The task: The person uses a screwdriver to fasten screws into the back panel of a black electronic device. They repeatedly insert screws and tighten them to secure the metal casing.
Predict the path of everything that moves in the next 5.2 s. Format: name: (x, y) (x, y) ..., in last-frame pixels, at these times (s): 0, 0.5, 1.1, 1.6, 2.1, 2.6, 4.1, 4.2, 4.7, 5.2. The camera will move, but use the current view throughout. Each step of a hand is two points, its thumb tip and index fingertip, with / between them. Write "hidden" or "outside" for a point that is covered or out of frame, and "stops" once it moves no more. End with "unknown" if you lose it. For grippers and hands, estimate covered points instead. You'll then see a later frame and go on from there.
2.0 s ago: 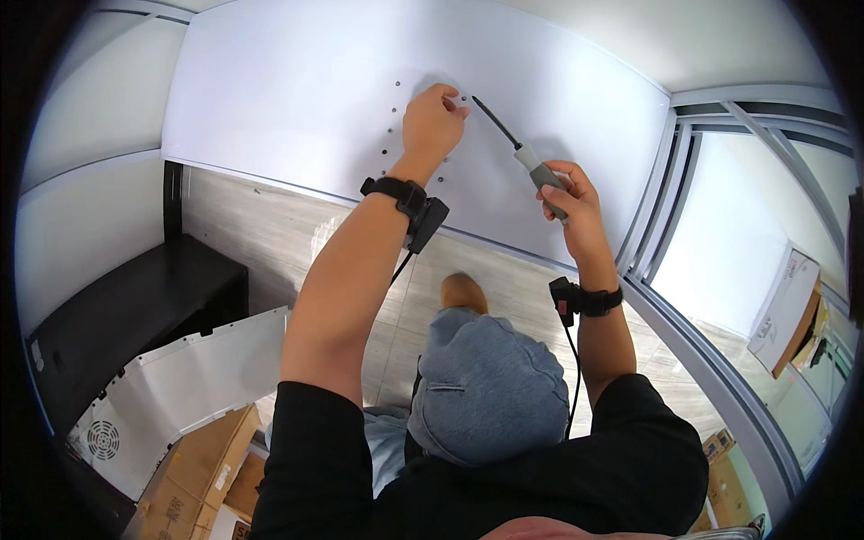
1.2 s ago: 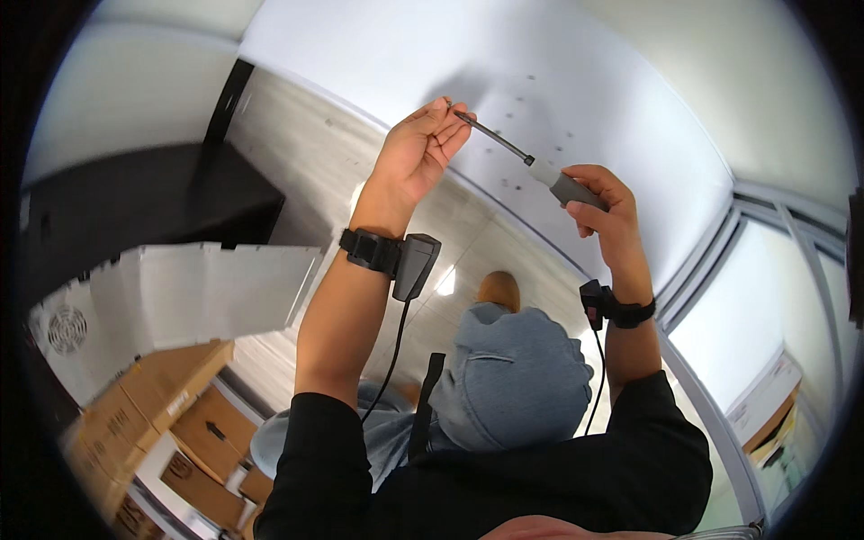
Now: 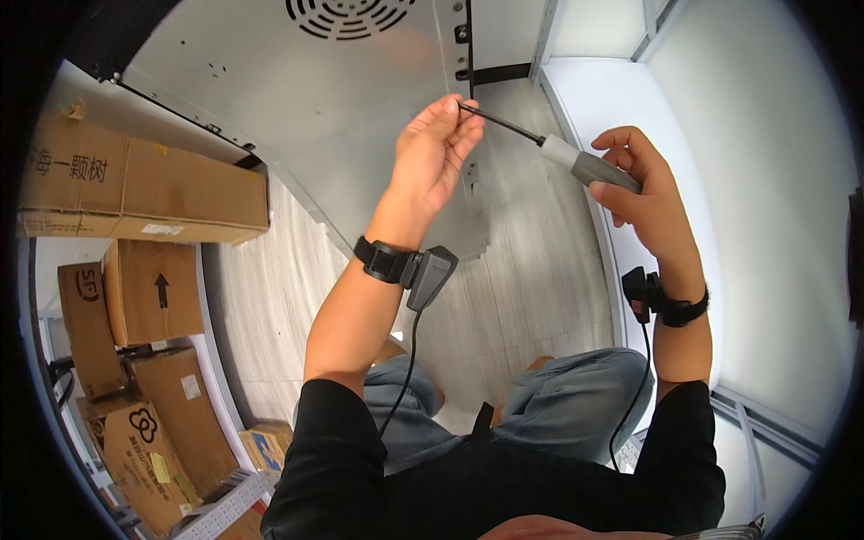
gray-handled screwdriver: (559, 151) (500, 158) (491, 152) (494, 145) (498, 144) (501, 140) (493, 143) (504, 147) (728, 244) (685, 325)
small metal screw: (459, 103) (466, 58) (471, 55) (462, 60) (465, 60) (463, 63) (455, 66) (465, 62) hidden hidden
left hand: (449, 100)/(464, 100) (461, 63)/(476, 67) (462, 60)/(477, 63) (472, 74)/(489, 71) (474, 70)/(488, 72) (487, 65)/(495, 78) (498, 72)/(492, 66) (500, 73)/(494, 69) (638, 187)/(635, 186) (665, 272)/(666, 259)
right hand: (597, 184)/(594, 153) (500, 222)/(525, 191) (484, 216)/(512, 187) (491, 206)/(511, 182) (491, 207)/(530, 179) (490, 208)/(525, 182) (524, 202)/(475, 200) (529, 197)/(500, 191) (742, 279)/(740, 259) (682, 345)/(681, 337)

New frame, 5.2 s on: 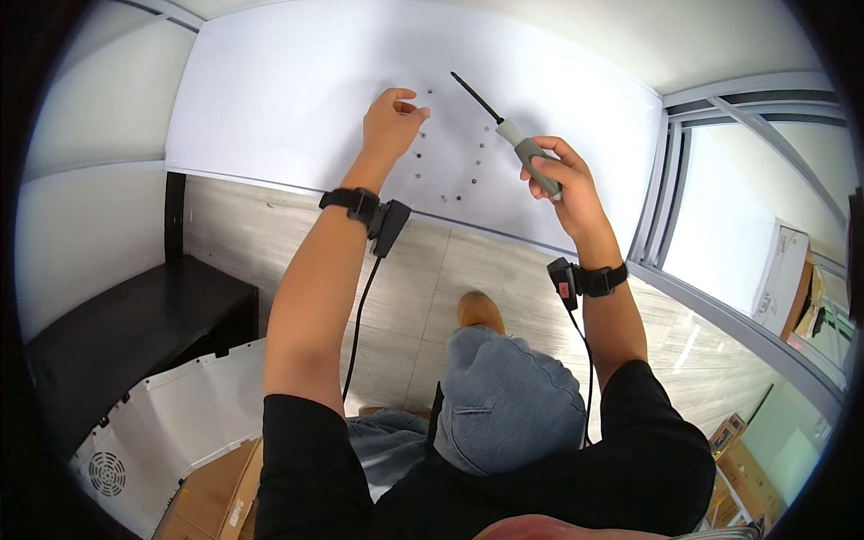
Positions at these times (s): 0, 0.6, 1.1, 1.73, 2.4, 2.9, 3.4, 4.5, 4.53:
gray-handled screwdriver: (510, 132) (497, 135) (299, 252) (230, 465) (236, 501) (227, 500) (222, 494) stops
small metal screw: (429, 90) (316, 177) (228, 272) (206, 462) (185, 486) (177, 478) (180, 512) stops
left hand: (426, 111)/(413, 99) (407, 92)/(407, 95) (233, 270)/(236, 265) (205, 445)/(207, 443) (186, 476)/(184, 468) (178, 467)/(176, 461) (179, 475)/(179, 467) stops
right hand: (535, 160)/(527, 146) (522, 157)/(515, 146) (326, 244)/(309, 235) (243, 476)/(225, 454) (257, 515)/(251, 498) (248, 514)/(243, 497) (238, 515)/(240, 502) (242, 515)/(252, 509) (242, 515)/(251, 511)

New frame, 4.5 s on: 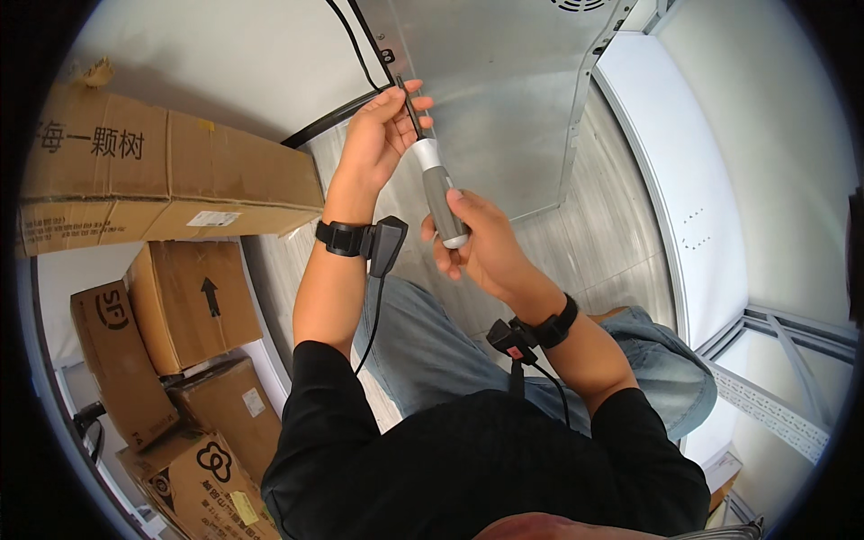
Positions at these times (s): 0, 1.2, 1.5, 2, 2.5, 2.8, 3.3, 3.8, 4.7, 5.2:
gray-handled screwdriver: (428, 154) (522, 182) (711, 202) (739, 260) (718, 276) (712, 276) (693, 271) (690, 243) (621, 199) (561, 222)
small metal screw: (690, 231) (690, 231) (690, 231) (690, 231) hidden hidden hidden (661, 198) (558, 194) (519, 213)
left hand: (402, 90)/(418, 88) (481, 114)/(480, 107) (625, 165)/(627, 156) (687, 239)/(685, 233) (698, 240)/(698, 228) (693, 242)/(699, 231) (676, 246)/(680, 243) (655, 195)/(661, 198) (554, 194)/(560, 195) (516, 210)/(521, 210)
right hand: (456, 188)/(432, 206) (534, 209)/(524, 205) (723, 231)/(721, 221) (735, 273)/(735, 270) (716, 286)/(714, 284) (710, 286)/(707, 283) (693, 283)/(691, 279) (697, 256)/(693, 245) (637, 205)/(629, 195) (575, 233)/(570, 221)

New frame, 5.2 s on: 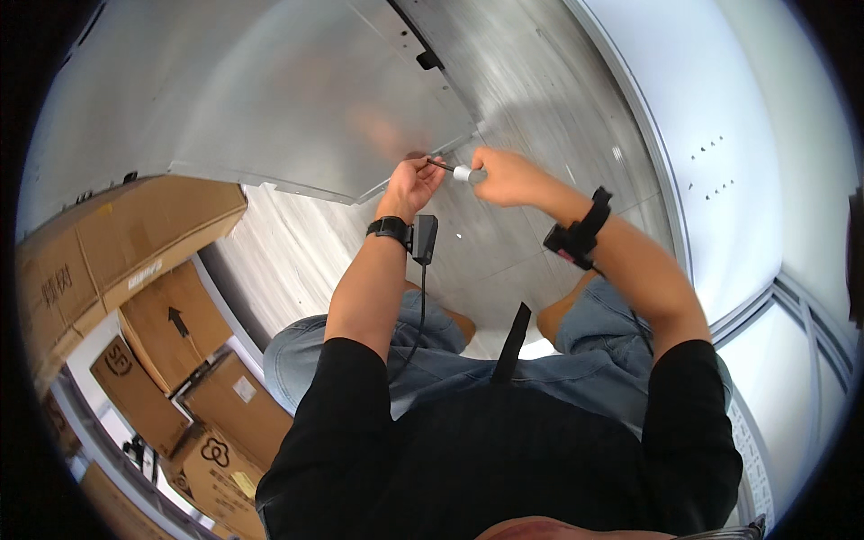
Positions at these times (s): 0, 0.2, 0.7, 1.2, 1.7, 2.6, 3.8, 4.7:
gray-handled screwdriver: (462, 173) (456, 169) (442, 149) (439, 146) (439, 142) stops
small metal screw: (427, 159) (420, 142) (419, 105) (420, 100) (419, 92) stops
left hand: (422, 155)/(430, 155) (416, 138)/(423, 138) (414, 101)/(415, 99) stops
right hand: (483, 187)/(480, 168) (468, 191)/(470, 173) (445, 171)/(453, 164) (440, 166)/(447, 160) (440, 164)/(447, 155) (451, 156)/(454, 160) (454, 155)/(455, 167) (456, 153)/(450, 170)

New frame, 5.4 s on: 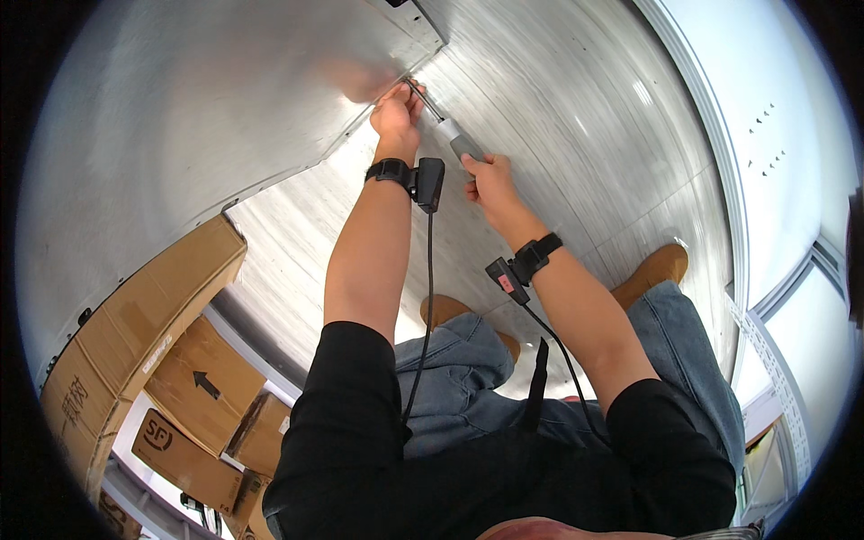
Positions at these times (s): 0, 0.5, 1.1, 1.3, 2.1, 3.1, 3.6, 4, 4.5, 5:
gray-handled screwdriver: (448, 128) (443, 130) (442, 128) (442, 128) (440, 127) (631, 159) (694, 212) (681, 200) (495, 160) (463, 182)
small metal screw: (749, 163) (749, 163) (749, 163) (749, 163) (749, 163) hidden hidden hidden (452, 91) (410, 136)
left hand: (405, 86)/(408, 81) (404, 86)/(406, 81) (402, 87)/(407, 81) (403, 86)/(406, 81) (402, 87)/(403, 84) (634, 85)/(633, 71) (735, 147)/(741, 142) (714, 120)/(713, 117) (443, 84)/(451, 87) (402, 131)/(409, 130)
right hand: (474, 147)/(470, 164) (473, 146)/(462, 165) (470, 142)/(460, 167) (468, 144)/(459, 167) (466, 143)/(459, 166) (638, 184)/(621, 179) (691, 230)/(677, 219) (677, 219)/(664, 209) (507, 179)/(501, 181) (476, 196)/(476, 202)

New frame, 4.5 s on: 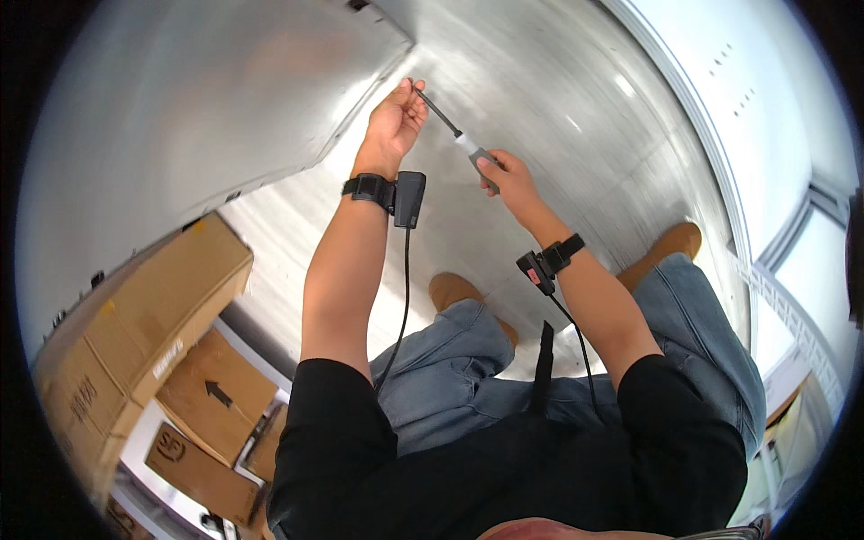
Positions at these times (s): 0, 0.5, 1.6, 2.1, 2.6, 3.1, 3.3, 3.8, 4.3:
gray-handled screwdriver: (466, 143) (441, 171) (415, 175) (399, 172) stops
small metal screw: (412, 84) (384, 135) (365, 141) (357, 134) (357, 134) (354, 132) stops
left hand: (406, 80)/(413, 81) (378, 132)/(385, 131) (362, 141)/(370, 139) (357, 136)/(361, 132) stops
right hand: (480, 159)/(476, 164) (454, 182)/(457, 189) (426, 188)/(442, 185) (411, 185)/(421, 187) (411, 181)/(420, 188) (413, 175)/(417, 184) (414, 171)/(418, 180) (415, 179)/(420, 186) (418, 181)/(417, 197)

